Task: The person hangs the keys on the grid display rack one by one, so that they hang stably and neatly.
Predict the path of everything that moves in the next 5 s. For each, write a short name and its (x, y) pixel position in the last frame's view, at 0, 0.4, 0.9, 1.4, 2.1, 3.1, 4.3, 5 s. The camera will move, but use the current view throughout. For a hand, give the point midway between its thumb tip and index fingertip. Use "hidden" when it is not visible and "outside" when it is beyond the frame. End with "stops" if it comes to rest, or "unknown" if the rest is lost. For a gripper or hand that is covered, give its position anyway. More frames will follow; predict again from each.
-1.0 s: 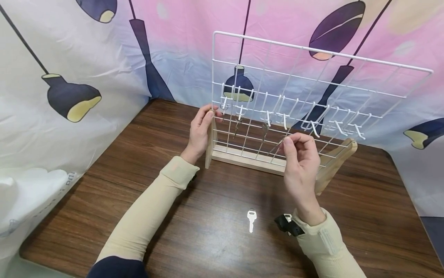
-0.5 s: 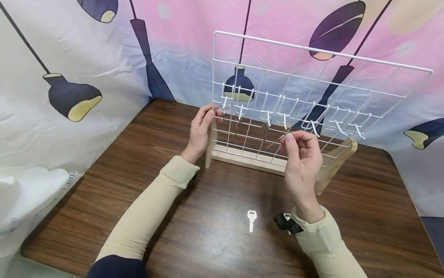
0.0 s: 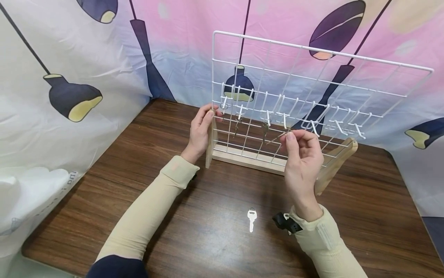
silver key with ring: (252, 219) (252, 219) (252, 219) (252, 219) (252, 219) (251, 219) (250, 218) (247, 211)
right hand: (285, 134) (285, 132) (284, 132) (282, 136) (258, 160) (245, 211) (245, 210) (244, 203)

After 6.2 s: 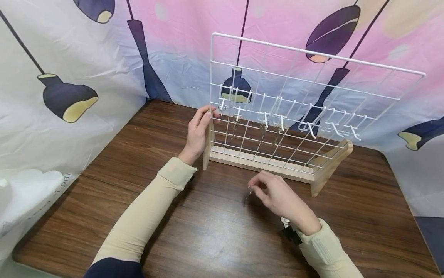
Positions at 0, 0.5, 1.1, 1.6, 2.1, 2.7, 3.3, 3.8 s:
silver key with ring: (248, 197) (258, 178) (279, 162) (296, 154) (307, 152) (309, 149) stops
right hand: (245, 188) (256, 175) (281, 157) (300, 148) (311, 144) (314, 140) stops

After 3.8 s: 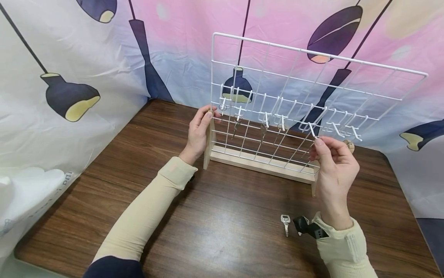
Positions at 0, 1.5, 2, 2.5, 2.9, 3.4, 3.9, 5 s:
right hand: (314, 139) (308, 156) (289, 175) (278, 207) (279, 218) (281, 220) (282, 217) (284, 210)

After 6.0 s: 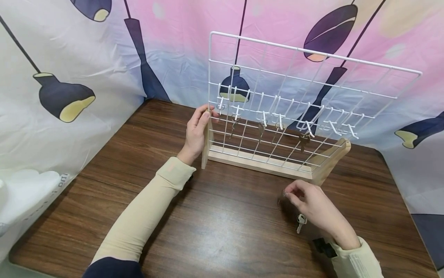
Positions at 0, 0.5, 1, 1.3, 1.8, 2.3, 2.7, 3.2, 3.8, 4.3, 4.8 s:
silver key with ring: (281, 198) (291, 182) (302, 172) (315, 164) (327, 156) (329, 150) (329, 148) (330, 146) (328, 145) (328, 142) (326, 140)
right hand: (281, 195) (293, 178) (306, 167) (320, 159) (333, 149) (336, 143) (338, 140) (338, 139) (336, 137) (335, 138) (337, 144)

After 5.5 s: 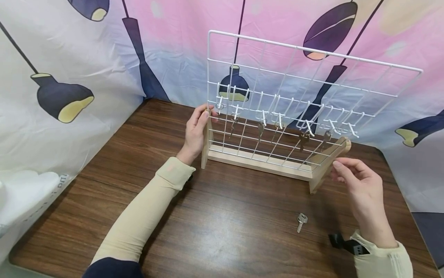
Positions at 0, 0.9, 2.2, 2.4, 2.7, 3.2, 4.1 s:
right hand: (330, 164) (299, 211) (299, 221) (299, 222) (298, 220) (297, 219) (298, 214)

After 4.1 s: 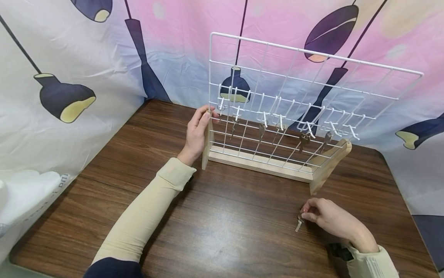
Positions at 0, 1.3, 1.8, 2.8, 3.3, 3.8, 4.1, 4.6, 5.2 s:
silver key with ring: (300, 220) (303, 194) (310, 180) (346, 155) (351, 151) (352, 148) (351, 148) (343, 144) (343, 144)
right hand: (298, 215) (302, 193) (313, 179) (351, 153) (357, 147) (359, 143) (359, 142) (359, 143) (352, 151)

